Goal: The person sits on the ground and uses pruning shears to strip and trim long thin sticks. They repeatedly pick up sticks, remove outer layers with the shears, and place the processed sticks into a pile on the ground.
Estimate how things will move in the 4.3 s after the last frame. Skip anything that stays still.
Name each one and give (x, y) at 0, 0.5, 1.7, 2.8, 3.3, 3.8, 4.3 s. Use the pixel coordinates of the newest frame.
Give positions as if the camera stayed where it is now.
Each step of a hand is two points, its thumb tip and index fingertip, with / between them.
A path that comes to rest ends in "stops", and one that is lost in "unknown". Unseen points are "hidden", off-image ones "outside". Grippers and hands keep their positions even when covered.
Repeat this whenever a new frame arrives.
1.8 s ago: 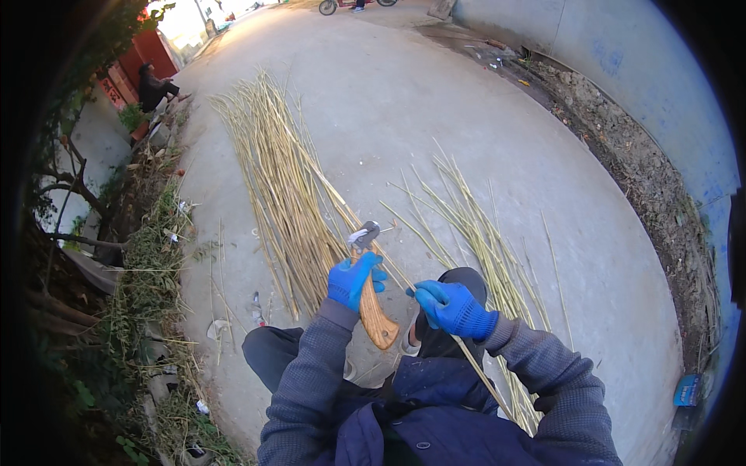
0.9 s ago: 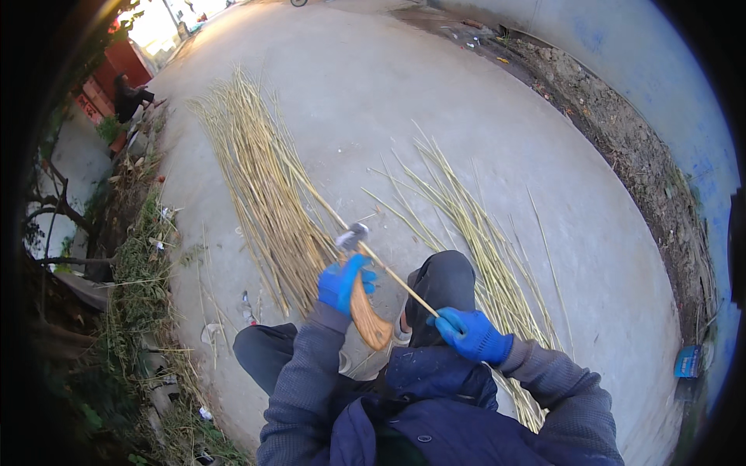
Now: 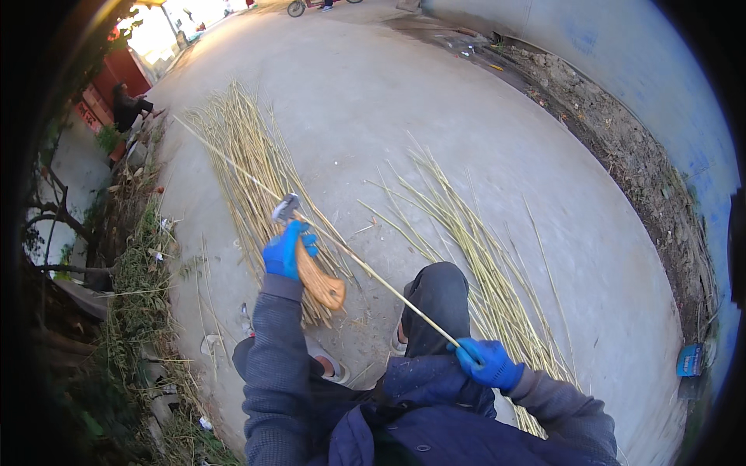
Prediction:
wooden-handled pruning shears: (303, 254) (178, 235) (317, 293) (270, 303) (268, 304) (267, 312) (274, 321)
long thin pale stick: (326, 234) (484, 255) hidden hidden hidden hidden hidden
long thin stick with kinked tip: hidden (310, 202) (310, 202) (312, 205) (299, 194) (286, 208) (322, 212)
left hand: (296, 223)/(301, 222) (168, 212)/(172, 210) (329, 287)/(332, 283) (273, 302)/(280, 300) (271, 295)/(277, 294) (263, 289)/(269, 291) (270, 295)/(274, 296)
right hand: (458, 355)/(455, 350) (558, 398)/(559, 396) (379, 267)/(370, 235) (375, 277)/(380, 270) (352, 260)/(357, 266) (404, 330)/(396, 335) (486, 384)/(476, 387)

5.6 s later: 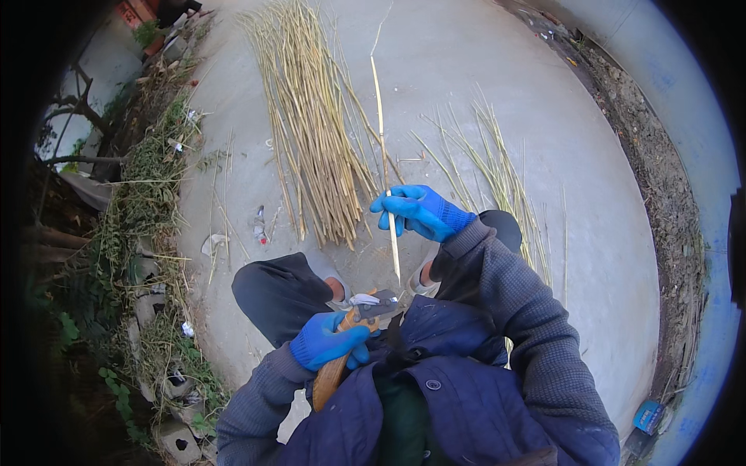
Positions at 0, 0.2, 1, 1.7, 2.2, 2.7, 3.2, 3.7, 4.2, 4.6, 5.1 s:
wooden-handled pruning shears: (347, 338) (345, 341) (338, 339) (377, 269) (357, 186) (418, 221) (414, 204) (392, 197) (354, 185) (387, 214) (253, 170)
long thin stick with kinked tip: (381, 128) (375, 138) (369, 169) (379, 133) (390, 154) (445, 152) (446, 161) (412, 142) (375, 146) (382, 135) (388, 222)
left hand: (364, 330)/(365, 335) (365, 333)/(368, 339) (355, 330)/(357, 335) (395, 241)/(396, 250) (362, 153)/(367, 155) (436, 188)/(436, 193) (426, 172)/(427, 178) (403, 164)/(404, 168) (356, 149)/(361, 154) (394, 179)/(397, 183) (247, 148)/(251, 146)
right hand: (388, 198)/(375, 207) (378, 202)/(365, 209) (366, 216)/(353, 225) (406, 258)/(402, 251) (503, 341)/(489, 330) (477, 260)/(474, 264) (498, 314)/(490, 313) (503, 330)/(496, 309) (493, 320)/(482, 320) (477, 275)/(469, 269) (548, 344)/(548, 338)

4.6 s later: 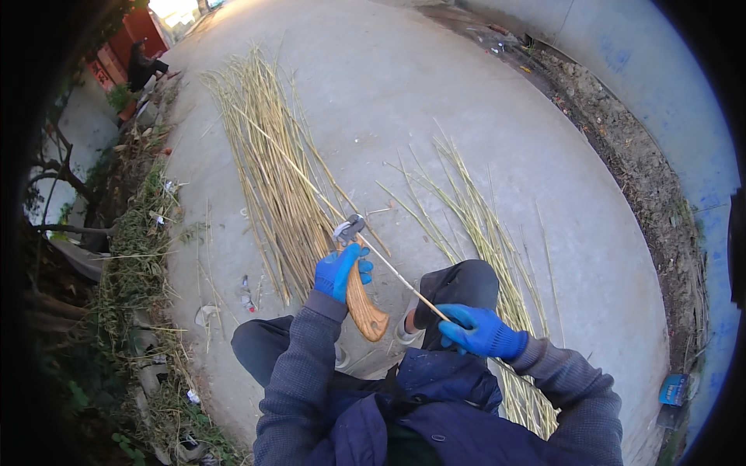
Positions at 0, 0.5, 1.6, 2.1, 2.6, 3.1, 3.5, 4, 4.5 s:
wooden-handled pruning shears: (354, 280) (228, 248) (276, 267) (287, 268) (270, 270) (273, 282) (272, 282) (285, 307) (328, 375)
long thin stick with kinked tip: (332, 210) (357, 288) hidden hidden hidden hidden hidden hidden hidden
thicker crooked tan stick: (326, 172) (326, 172) (326, 172) (326, 172) (321, 170) (311, 156) (286, 145) (295, 155) (298, 155)
left hand: (355, 247)/(360, 247) (219, 228)/(223, 225) (277, 238)/(286, 238) (288, 244)/(297, 250) (274, 269)/(282, 268) (275, 271)/(282, 271) (269, 256)/(277, 259) (284, 279)/(290, 280) (341, 375)/(344, 365)
right hand: (446, 326)/(439, 320) (535, 371)/(535, 366) (577, 411)/(582, 407) (449, 221)/(454, 217) (384, 247)/(390, 243) (368, 226)/(371, 228) (360, 203)/(356, 215) (351, 249)/(347, 255) (307, 244)/(300, 245)

